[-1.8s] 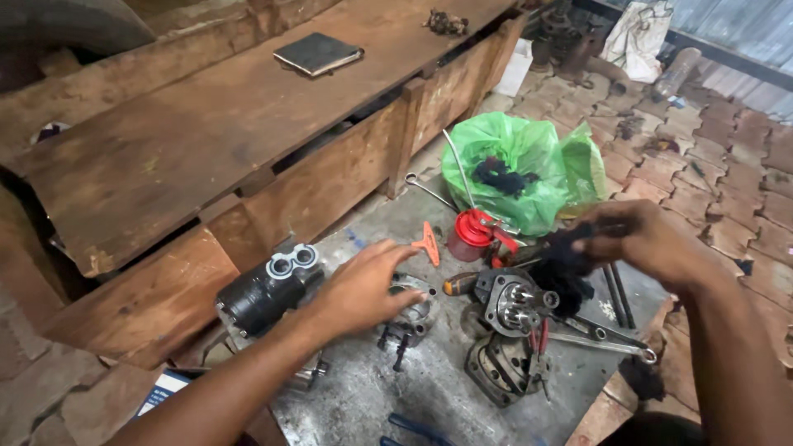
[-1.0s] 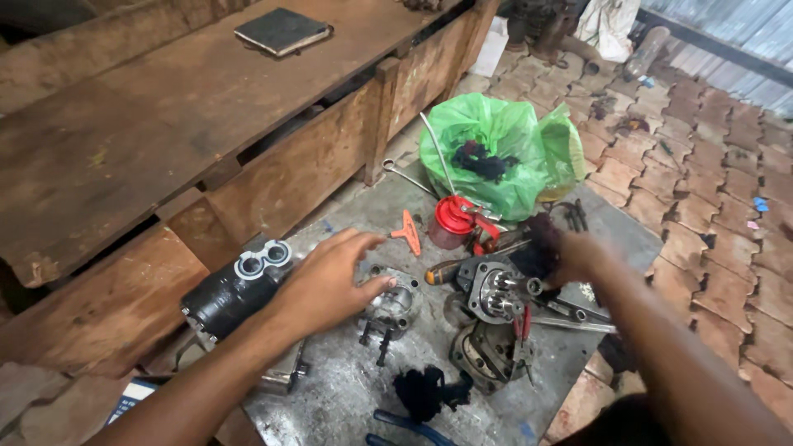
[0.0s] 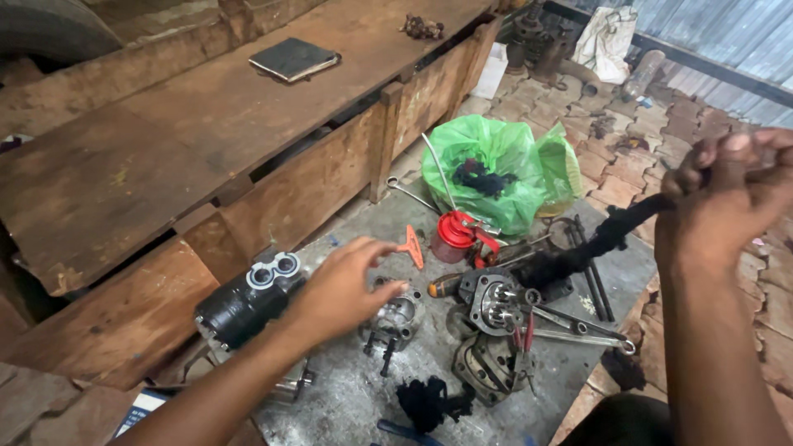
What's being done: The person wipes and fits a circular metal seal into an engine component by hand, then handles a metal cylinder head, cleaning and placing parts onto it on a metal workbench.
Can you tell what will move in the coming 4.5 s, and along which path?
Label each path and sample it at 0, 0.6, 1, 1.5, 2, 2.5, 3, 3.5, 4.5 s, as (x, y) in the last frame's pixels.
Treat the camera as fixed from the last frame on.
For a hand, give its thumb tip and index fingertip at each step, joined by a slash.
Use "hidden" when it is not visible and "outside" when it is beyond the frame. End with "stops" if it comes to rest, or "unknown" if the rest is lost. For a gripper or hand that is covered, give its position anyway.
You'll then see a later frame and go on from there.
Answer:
dark cleaning rag: (592, 245) (619, 215) (576, 221) (615, 182) (747, 139) (531, 171) (556, 164) (378, 278) (360, 333)
silver metal pump housing: (392, 325) (392, 325) (392, 325) (392, 325) (392, 325) (392, 325) (392, 325) (377, 317) (361, 336)
left hand: (409, 288)/(398, 250) (577, 237)/(579, 228) (585, 208)/(577, 196) (582, 235)/(566, 199) (593, 214)/(593, 224) (464, 232)/(459, 187) (407, 362)/(341, 319) (383, 352)/(344, 326) (380, 351)/(356, 329)
right hand: (723, 141)/(745, 143) (681, 145)/(690, 146) (573, 239)/(564, 213) (623, 194)/(614, 170) (730, 172)/(766, 109) (546, 177)/(543, 151) (560, 174)/(585, 145) (376, 281)/(380, 257) (366, 326)/(353, 314)

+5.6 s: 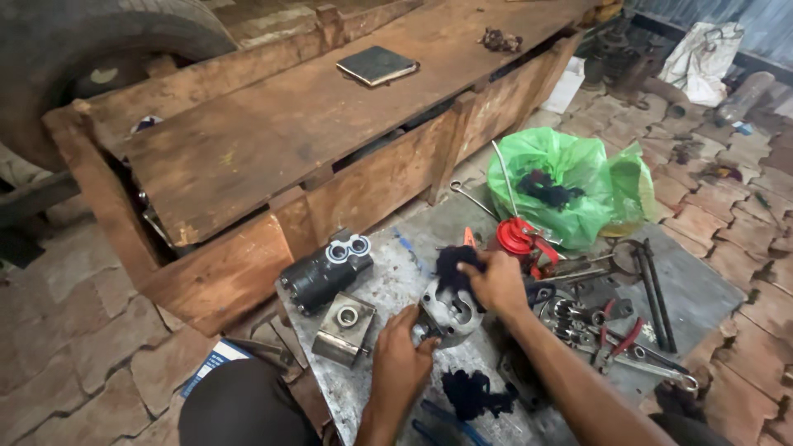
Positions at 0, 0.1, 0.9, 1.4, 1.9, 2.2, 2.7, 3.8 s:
dark cleaning rag: (456, 268) (473, 256) (511, 360) (478, 308) (472, 313) (459, 285) (472, 301) (448, 283)
left hand: (434, 341)/(412, 306) (439, 343)/(409, 301) (485, 329)/(420, 261) (488, 324)/(426, 260) (485, 325)/(434, 257) (482, 327)/(433, 259) (475, 327)/(431, 259) (484, 326)/(419, 264)
right hand: (463, 266)/(470, 257) (481, 251)/(490, 244) (500, 328)/(502, 319) (480, 314)/(481, 288) (482, 313)/(482, 288) (471, 291)/(473, 265) (481, 310)/(479, 283) (455, 311)/(450, 293)

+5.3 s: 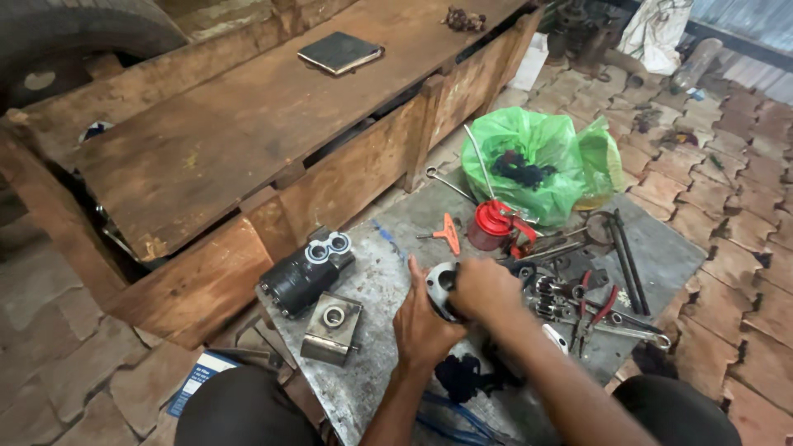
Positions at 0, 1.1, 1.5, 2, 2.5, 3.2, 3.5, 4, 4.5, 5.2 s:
dark cleaning rag: (477, 316) (549, 196) (558, 193) (539, 189) (452, 209) (483, 215) (447, 219) (496, 248) (487, 265) (533, 240)
silver metal pump housing: (445, 292) (473, 291) (449, 261) (425, 242) (422, 258) (416, 240) (412, 247) (422, 253) (456, 267) (404, 246)
left hand: (474, 319)/(407, 253) (492, 319)/(468, 238) (452, 249)/(418, 217) (369, 220)/(417, 203) (390, 230)/(415, 215) (373, 216)/(404, 209) (384, 223)/(405, 203) (384, 227)/(407, 195) (435, 263)/(440, 219) (358, 219)/(389, 190)
right hand: (463, 284)/(471, 279) (557, 206)/(571, 191) (570, 201)/(574, 189) (553, 206)/(553, 170) (449, 224)/(457, 219) (493, 239)/(495, 225) (456, 249)/(456, 226) (509, 262)/(514, 253) (459, 251)/(476, 243) (542, 247)/(538, 207)

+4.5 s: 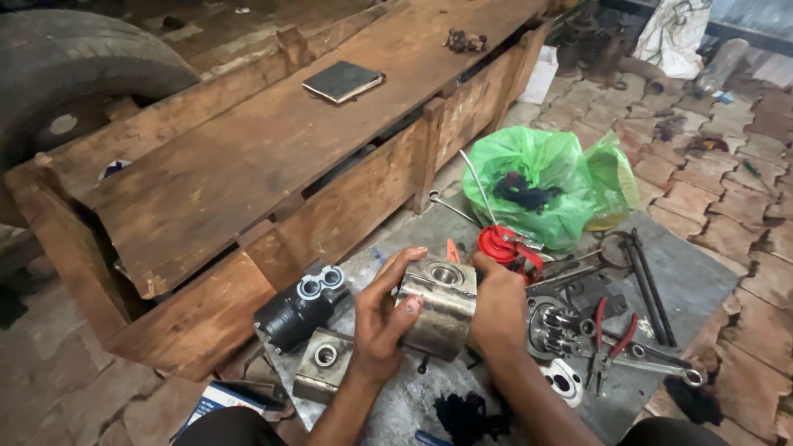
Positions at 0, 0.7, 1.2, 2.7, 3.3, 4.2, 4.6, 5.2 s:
dark cleaning rag: (477, 297) (522, 272) (440, 290) (455, 286) (468, 299) (469, 299) (471, 307) (524, 286)
silver metal pump housing: (436, 305) (385, 282) (395, 290) (439, 328) (436, 334) (431, 334) (425, 320) (449, 307)
left hand: (412, 302)/(420, 253) (335, 257)/(369, 224) (354, 270)/(376, 234) (417, 281)/(427, 301) (437, 277)/(423, 312) (445, 273)/(431, 304) (438, 274)/(426, 274) (457, 336)/(438, 268)
right hand: (447, 284)/(466, 274) (533, 279)/(525, 237) (451, 303)/(452, 282) (450, 298)/(451, 271) (460, 298)/(470, 296) (460, 302)/(473, 295) (472, 306)/(469, 272) (524, 270)/(538, 234)

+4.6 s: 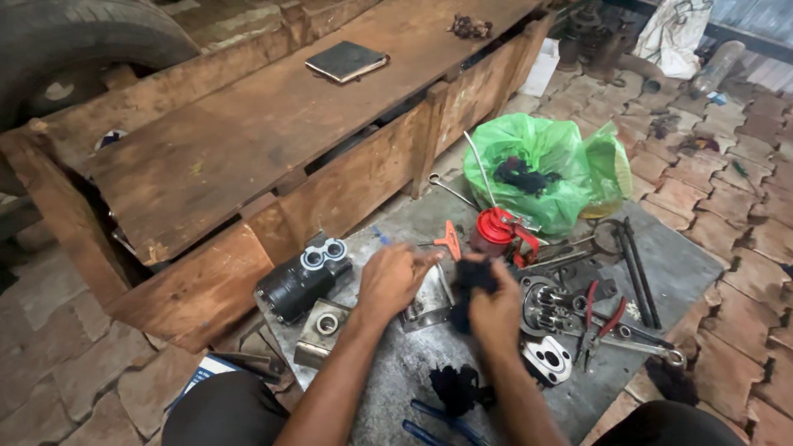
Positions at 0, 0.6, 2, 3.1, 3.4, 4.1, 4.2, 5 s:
dark cleaning rag: (472, 285) (529, 264) (487, 288) (543, 291) (492, 274) (435, 291) (526, 261) (437, 308)
silver metal pump housing: (426, 297) (451, 285) (438, 270) (425, 259) (430, 279) (424, 259) (405, 260) (389, 260)
left hand: (441, 252)/(428, 254) (458, 313)/(441, 247) (454, 301)/(425, 234) (432, 277)/(406, 220) (414, 282)/(427, 238) (377, 252)/(412, 249) (360, 248)/(400, 241) (340, 243)/(379, 231)
right hand: (472, 284)/(471, 251) (526, 249)/(541, 214) (477, 285)/(480, 255) (561, 259)/(565, 251) (514, 278)/(511, 261) (461, 293)/(455, 255) (531, 258)/(534, 236) (454, 305)/(449, 299)

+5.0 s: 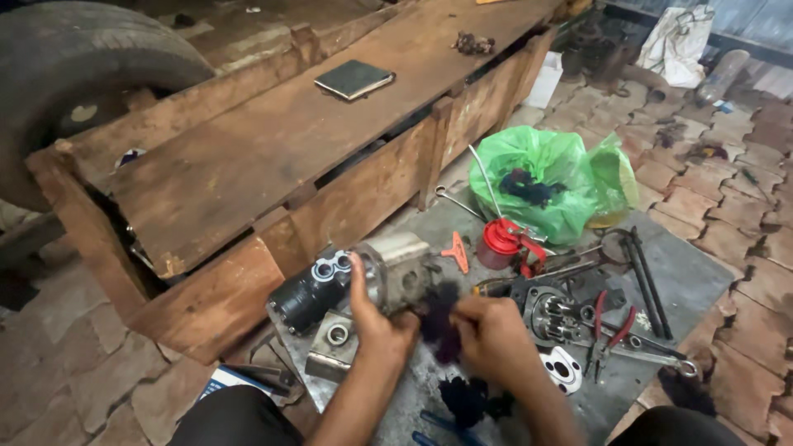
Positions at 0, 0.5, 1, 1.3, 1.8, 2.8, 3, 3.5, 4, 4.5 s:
dark cleaning rag: (442, 322) (446, 348) stops
silver metal pump housing: (395, 274) (413, 279) (428, 292) (428, 293) (430, 293) (423, 288) (421, 287) (418, 286) (416, 284) (413, 282)
left hand: (347, 258)/(385, 246) (368, 263)/(410, 256) (390, 273)/(418, 263) (389, 274)/(425, 268) (389, 276)/(428, 271) (382, 272)/(426, 269) (380, 273)/(426, 271) (378, 272)/(424, 270) stops
right hand: (459, 319)/(454, 313) (459, 297)/(462, 285) (465, 290)/(469, 286) (462, 296)/(472, 283) (469, 292)/(472, 282) (463, 304)/(468, 301) (454, 304)/(455, 295) (458, 304)/(458, 289) (457, 304)/(459, 289) (463, 305)/(452, 289)

